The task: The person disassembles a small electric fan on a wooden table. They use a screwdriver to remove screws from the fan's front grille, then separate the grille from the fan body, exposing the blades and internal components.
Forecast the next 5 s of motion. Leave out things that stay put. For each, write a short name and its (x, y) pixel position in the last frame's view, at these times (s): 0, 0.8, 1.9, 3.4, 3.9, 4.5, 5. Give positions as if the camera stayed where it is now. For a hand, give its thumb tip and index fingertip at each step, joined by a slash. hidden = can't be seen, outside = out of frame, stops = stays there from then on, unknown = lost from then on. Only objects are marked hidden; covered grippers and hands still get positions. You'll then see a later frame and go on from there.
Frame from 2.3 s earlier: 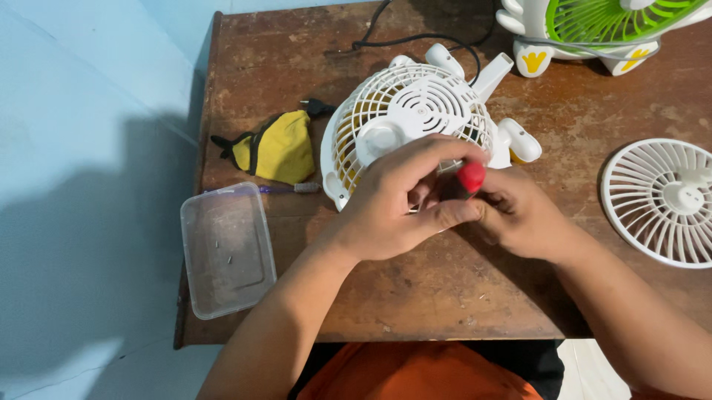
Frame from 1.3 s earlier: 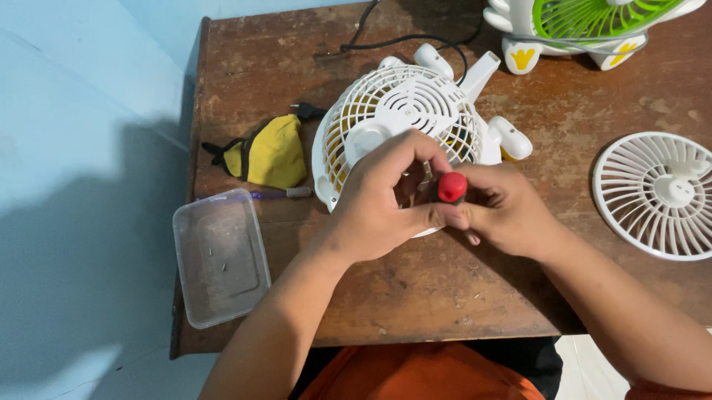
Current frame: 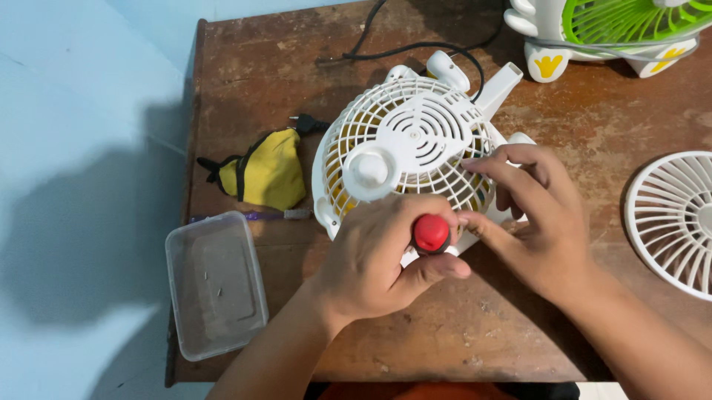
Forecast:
red and black screwdriver: (431, 234) (435, 245) hidden (445, 240) (421, 217) (517, 192) (512, 232)
white and yellow fan body: (408, 156) (407, 150) (408, 155) (409, 162) (416, 167) (421, 169) (410, 164)
left hand: (469, 273)/(444, 219) (473, 284)/(449, 225) (452, 262)/(495, 240) (481, 269)/(452, 229) (446, 230)/(431, 208) (549, 205)/(535, 171) (547, 248)/(527, 213)
right hand: (466, 218)/(474, 170) (461, 226)/(468, 179) (466, 225)/(470, 179) (460, 225)/(465, 177) (536, 159)/(529, 144) (528, 216)/(515, 156) (511, 226)/(509, 164)

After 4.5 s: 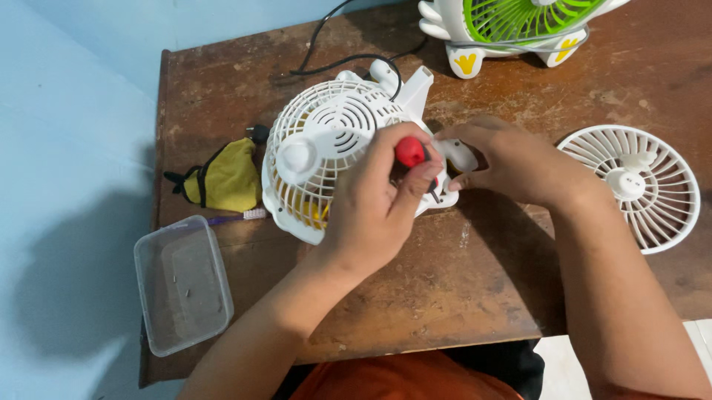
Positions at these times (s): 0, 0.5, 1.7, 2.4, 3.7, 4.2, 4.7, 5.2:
red and black screwdriver: (413, 157) (414, 191) (433, 209) (425, 204) (437, 206) (433, 207) (430, 206) (429, 200)
white and yellow fan body: (350, 153) (341, 149) stops
left hand: (438, 164)/(425, 138) (443, 202)/(422, 173) (448, 238)/(444, 202) (446, 237)/(440, 198) (444, 234)/(452, 191) (439, 242)/(445, 191) (445, 238)/(454, 190) (432, 234)/(441, 189)
right hand: (457, 191)/(439, 138) (443, 201)/(437, 147) (439, 199)/(440, 149) (447, 199)/(440, 150) (444, 218)/(431, 206) (437, 216)/(427, 209) (442, 215)/(427, 197) (441, 203)/(427, 191)

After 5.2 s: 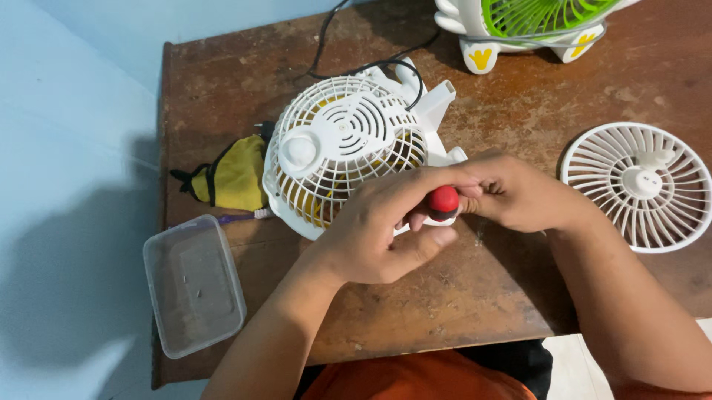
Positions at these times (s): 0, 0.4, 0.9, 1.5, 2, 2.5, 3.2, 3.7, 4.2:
red and black screwdriver: (443, 202) (444, 203) (441, 197) (446, 186) (443, 184) (442, 192) (431, 189) (420, 184) (421, 189)
left hand: (450, 238)/(460, 192) (464, 242)/(451, 186) (470, 251)/(462, 177) (445, 220)/(451, 170) (458, 219)/(448, 165) (458, 226)/(446, 168) (458, 226)/(427, 173) (455, 208)/(432, 167) (451, 207)/(429, 171)
right hand: (452, 206)/(437, 193) (452, 214)/(436, 193) (451, 207)/(438, 192) (451, 209)/(435, 190) (453, 215)/(435, 189) (451, 226)/(429, 187) (450, 216)/(426, 179) (467, 214)/(457, 194) (456, 249)/(456, 218)

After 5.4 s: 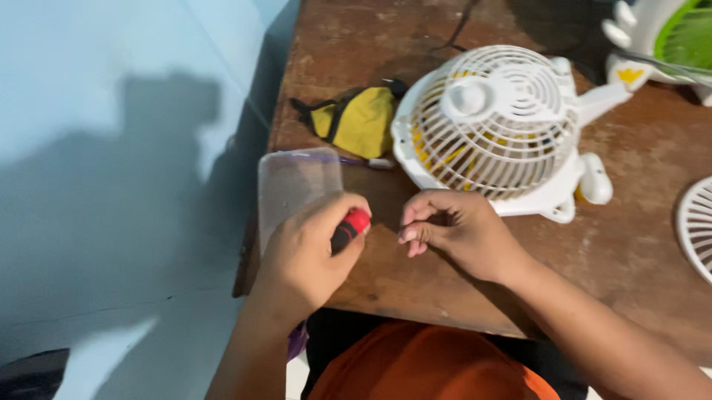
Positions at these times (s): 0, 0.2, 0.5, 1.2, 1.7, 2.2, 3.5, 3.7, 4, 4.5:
red and black screwdriver: (348, 229) (326, 240) (301, 235) (275, 221) (346, 192) (411, 173) (469, 255) (478, 258) (513, 267) (535, 280)
white and yellow fan body: (493, 133) (493, 133) (493, 133) (493, 133) (493, 133) (495, 142) (544, 178) (544, 178) (559, 176) (571, 184)
left hand: (365, 231)/(362, 209) (349, 239)/(342, 211) (316, 233)/(309, 211) (298, 218)/(281, 199) (364, 208)/(347, 163) (422, 189)/(405, 169) (474, 264)/(478, 245) (475, 261)/(483, 249) (509, 271)/(513, 259) (533, 294)/(544, 271)
right hand: (408, 227)/(406, 224) (361, 218)/(362, 218) (328, 211)/(330, 222) (416, 329)/(371, 319) (445, 276)/(422, 258) (461, 208)/(475, 156) (599, 281)/(614, 255) (577, 310)/(582, 294) (566, 307)/(566, 270) (548, 284)/(536, 254)

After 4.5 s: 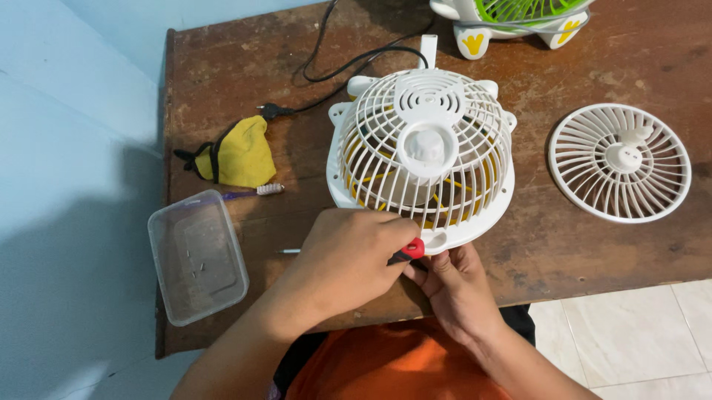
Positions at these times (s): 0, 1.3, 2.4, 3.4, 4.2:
red and black screwdriver: (403, 252) (399, 263) (410, 261) (392, 263) (443, 274)
white and yellow fan body: (424, 152) (420, 159) (422, 155) (456, 167) (477, 162)
left hand: (405, 265)/(407, 241) (413, 267)/(413, 252) (418, 264)/(417, 249) (411, 264)/(415, 236) (447, 260)/(450, 239)
right hand: (438, 248)/(427, 223) (462, 251)/(425, 226) (444, 246)/(443, 211) (479, 252)/(483, 212) (511, 254)/(507, 208)

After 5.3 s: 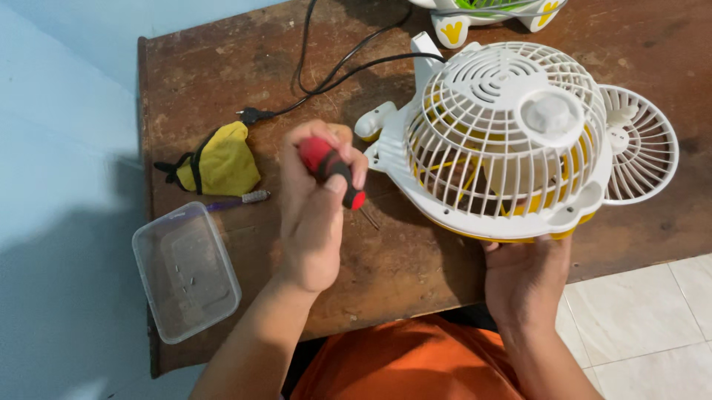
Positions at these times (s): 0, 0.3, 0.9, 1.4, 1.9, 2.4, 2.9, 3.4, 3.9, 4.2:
red and black screwdriver: (335, 174) (361, 167) (393, 165) (485, 257) (398, 215) (396, 209) (372, 150) (405, 143) (438, 158) (458, 154)
left hand: (343, 179)/(334, 136) (376, 170)/(358, 149) (415, 170)/(393, 144) (501, 249)/(498, 228) (494, 241)/(495, 218) (495, 234)/(490, 215) (397, 155)/(380, 128) (438, 152)/(423, 110) (462, 159)/(467, 118) (460, 133)/(470, 88)
right hand: (541, 222)/(548, 192) (541, 227)/(534, 194) (529, 227)/(544, 192) (523, 226)/(542, 190) (524, 226)/(543, 187) (507, 228)/(537, 187) (499, 244)/(534, 184) (502, 234)/(537, 185) (503, 243)/(546, 189) (501, 247)/(544, 188)

